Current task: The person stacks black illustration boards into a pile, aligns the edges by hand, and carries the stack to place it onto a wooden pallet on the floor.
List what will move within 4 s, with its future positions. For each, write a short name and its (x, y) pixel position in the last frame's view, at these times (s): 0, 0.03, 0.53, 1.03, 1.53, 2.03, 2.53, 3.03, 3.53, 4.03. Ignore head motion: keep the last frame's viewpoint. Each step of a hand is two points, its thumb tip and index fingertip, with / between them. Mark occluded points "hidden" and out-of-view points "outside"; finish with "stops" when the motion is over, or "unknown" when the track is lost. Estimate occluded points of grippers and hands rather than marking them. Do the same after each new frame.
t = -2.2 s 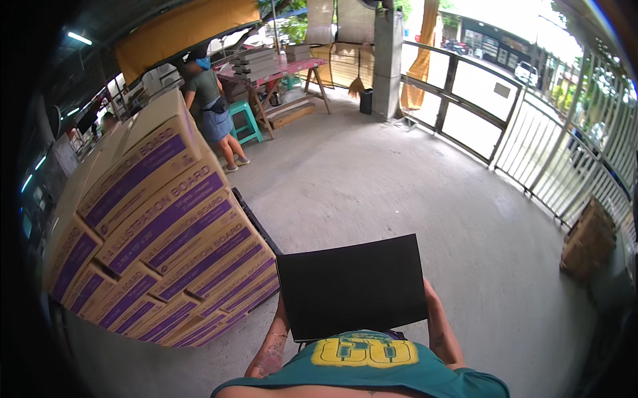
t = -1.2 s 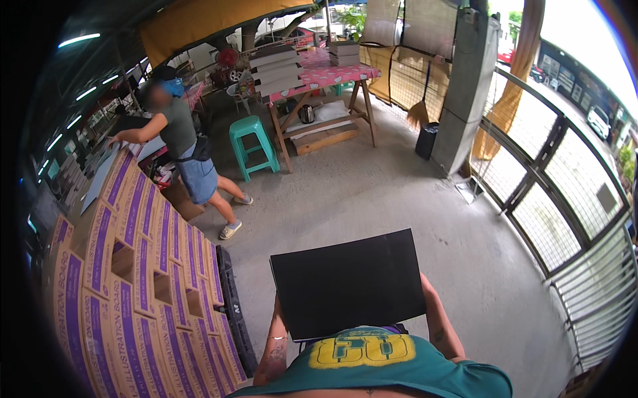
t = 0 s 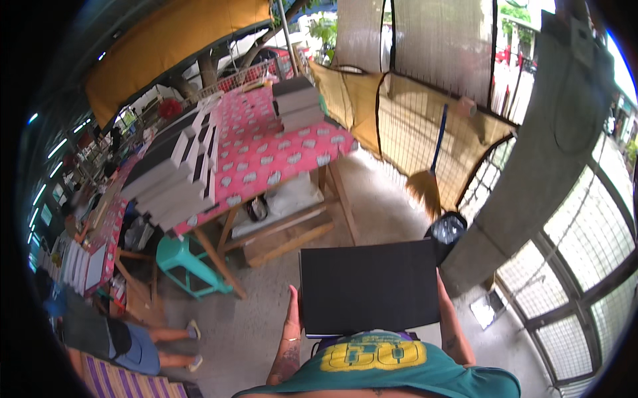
stack of black illustration boards: (370, 288) (372, 278) (393, 169) (383, 113) (354, 92) (325, 79) (297, 86) (275, 96) (278, 93) (278, 84)
left hand: (289, 285)/(314, 285) (293, 273)/(317, 274) (354, 162)/(357, 165) (358, 107)/(354, 111) (337, 88)/(329, 93) (317, 74)/(308, 81) (296, 85)/(287, 92) (291, 107)/(279, 109) (283, 63)/(271, 67) (286, 82)/(273, 79)
right hand: (435, 270)/(418, 272) (436, 261)/(418, 263) (446, 168)/(432, 175) (417, 109)/(411, 116) (380, 88)/(375, 93) (341, 74)/(337, 81) (305, 78)/(300, 84) (285, 88)/(275, 91) (287, 86)/(272, 90) (286, 83)/(272, 86)

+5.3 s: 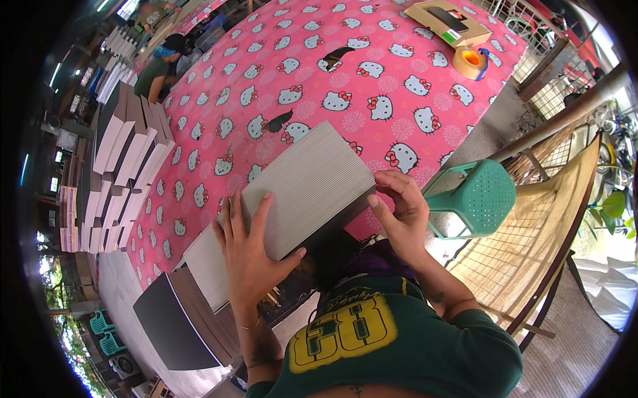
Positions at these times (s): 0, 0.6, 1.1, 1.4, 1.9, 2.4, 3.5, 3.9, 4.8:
right hand: (369, 200)/(376, 176) (368, 200)/(375, 176) (369, 198)/(380, 175) (369, 203)/(379, 182) (372, 202)/(381, 183) (371, 209)/(371, 192) (373, 209)/(369, 194) (376, 207)/(369, 195) (379, 199)/(376, 171)

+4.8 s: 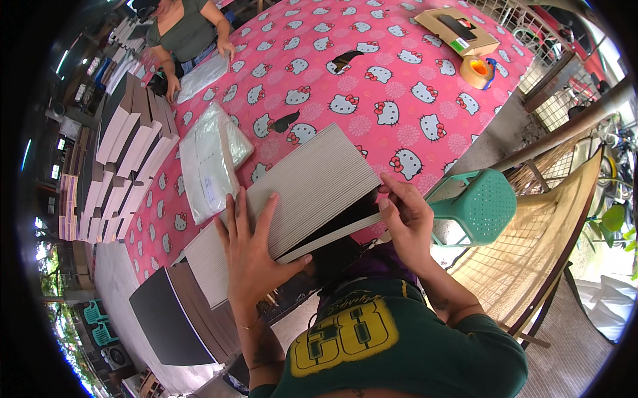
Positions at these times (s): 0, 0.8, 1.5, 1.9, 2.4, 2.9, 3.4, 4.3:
right hand: (384, 203)/(383, 175) (382, 205)/(382, 180) (382, 198)/(389, 189) (379, 200)/(380, 173) (379, 202)/(377, 171) (378, 202)/(378, 171) (380, 196)/(381, 183) (380, 196)/(375, 170)

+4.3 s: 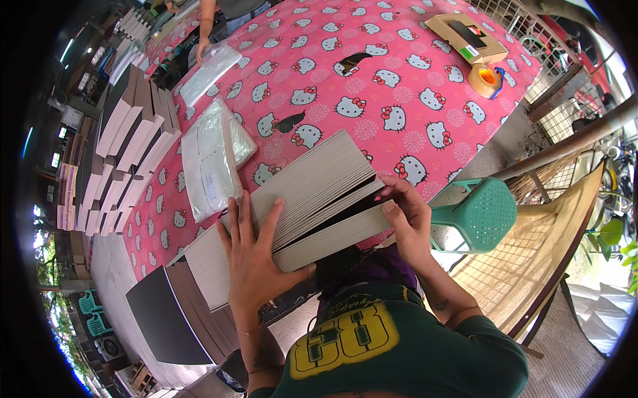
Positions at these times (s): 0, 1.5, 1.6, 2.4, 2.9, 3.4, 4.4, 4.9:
stack of black illustration boards: (295, 206) (287, 199) (284, 197) (291, 187) (297, 196) (307, 191) (294, 197) (290, 195)
bundle of black illustration boards: hidden (310, 232) (312, 230) (322, 251) (558, 132) (441, 99) (436, 86) (436, 86)
right hand: (386, 205)/(383, 179) (384, 210)/(374, 177) (381, 232)/(370, 177) (389, 271)/(408, 200) (574, 115)/(598, 69) (507, 112)/(494, 129) (399, 159)/(404, 135) (364, 176)/(368, 159)

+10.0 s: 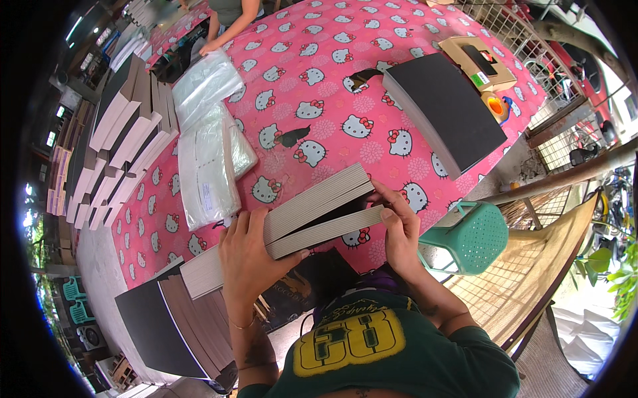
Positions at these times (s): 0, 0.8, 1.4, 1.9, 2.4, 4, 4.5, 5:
stack of black illustration boards: (293, 225) (292, 225) (291, 225) (291, 226) (290, 227) (289, 227) (290, 230) (285, 235)
right hand: (383, 212)/(374, 183) (385, 212)/(372, 174) (385, 213)/(372, 177) (385, 213)/(371, 179) (383, 210)/(373, 180) (376, 207)/(369, 169) (373, 201)/(369, 177) (360, 224)/(351, 172)

